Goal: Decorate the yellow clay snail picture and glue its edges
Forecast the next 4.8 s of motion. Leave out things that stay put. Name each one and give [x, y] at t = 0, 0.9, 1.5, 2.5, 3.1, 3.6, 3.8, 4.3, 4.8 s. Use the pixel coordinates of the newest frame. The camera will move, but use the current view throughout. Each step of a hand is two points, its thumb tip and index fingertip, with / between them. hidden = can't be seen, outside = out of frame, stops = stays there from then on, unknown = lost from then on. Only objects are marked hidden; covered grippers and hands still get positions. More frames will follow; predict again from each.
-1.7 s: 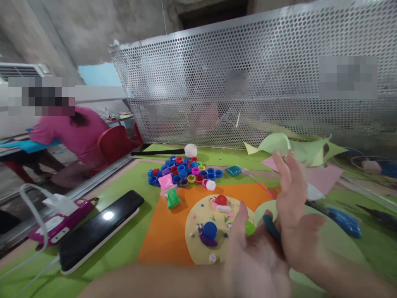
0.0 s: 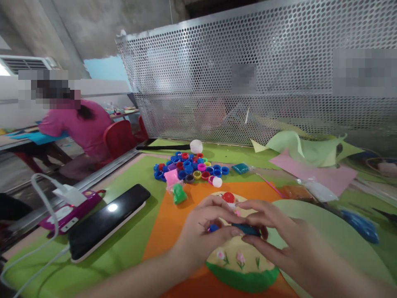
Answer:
teal clay piece: [247, 229] [240, 223] [242, 226] [237, 233] [236, 229] [235, 229] [237, 232] stops
left hand: [241, 228]/[244, 222] [234, 223]/[232, 199] [233, 215]/[229, 197] [238, 218]/[238, 214] [234, 211]/[234, 210] [235, 216]/[234, 209] [240, 224]/[238, 220] [244, 228]/[240, 217] [242, 223]/[241, 220]
right hand: [250, 234]/[238, 210] [246, 236]/[247, 234] [245, 230]/[241, 228] [248, 237]/[243, 240] [253, 232]/[249, 238] [247, 233]/[249, 248] [239, 239]/[250, 246] [245, 244]/[254, 252] [244, 243]/[256, 252]

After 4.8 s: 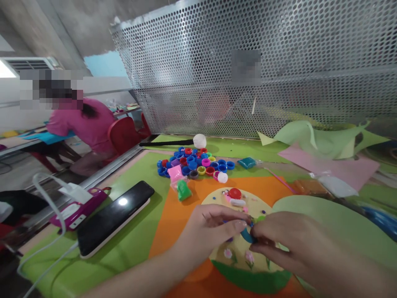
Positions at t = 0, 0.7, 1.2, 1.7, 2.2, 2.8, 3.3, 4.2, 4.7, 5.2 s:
teal clay piece: [247, 234] hidden hidden hidden [201, 195] stops
small white plastic tub with lid: [222, 177] [222, 177] [221, 174] [232, 209] [240, 229] [243, 235] [245, 247] [244, 228] [247, 234] [246, 235]
left hand: [252, 225]/[250, 221] [211, 186]/[211, 182] [208, 189]/[210, 183] [212, 191]/[211, 198] [231, 231]/[229, 241] [241, 244]/[227, 254] [242, 242]/[229, 241] [233, 232]/[238, 225] [242, 251]/[245, 237] [231, 243]/[236, 239]
right hand: [253, 243]/[267, 252] [230, 184]/[233, 180] [217, 175]/[218, 170] [239, 214]/[231, 197] [235, 243]/[234, 213] [246, 247]/[231, 208] [242, 225]/[256, 248] [258, 235]/[248, 247] [268, 250]/[254, 251] [268, 247]/[260, 256]

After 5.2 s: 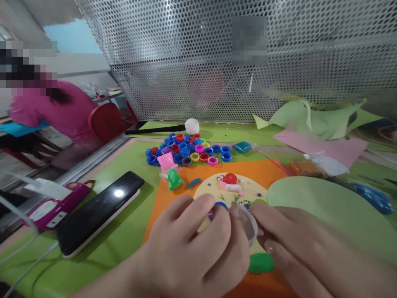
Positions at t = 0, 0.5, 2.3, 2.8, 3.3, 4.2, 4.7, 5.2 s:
small white plastic tub with lid: [247, 226] [253, 238] [262, 253] [264, 258] [262, 259] [264, 263] [252, 253] [244, 240]
left hand: [229, 235]/[233, 229] [242, 257]/[245, 240] [233, 243]/[241, 241] [228, 260]/[242, 257] [225, 258]/[239, 253] unknown
right hand: [269, 234]/[259, 243] [279, 238]/[259, 250] [261, 242]/[259, 261] unknown

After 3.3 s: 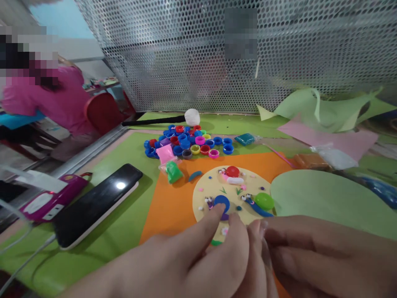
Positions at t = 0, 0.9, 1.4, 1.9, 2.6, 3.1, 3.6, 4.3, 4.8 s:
small white plastic tub with lid: [267, 257] [269, 260] [261, 256] [248, 236] [251, 233] [251, 227] [246, 229] [247, 216] [248, 217]
right hand: [256, 245]/[250, 257] [255, 247]/[241, 281] unknown

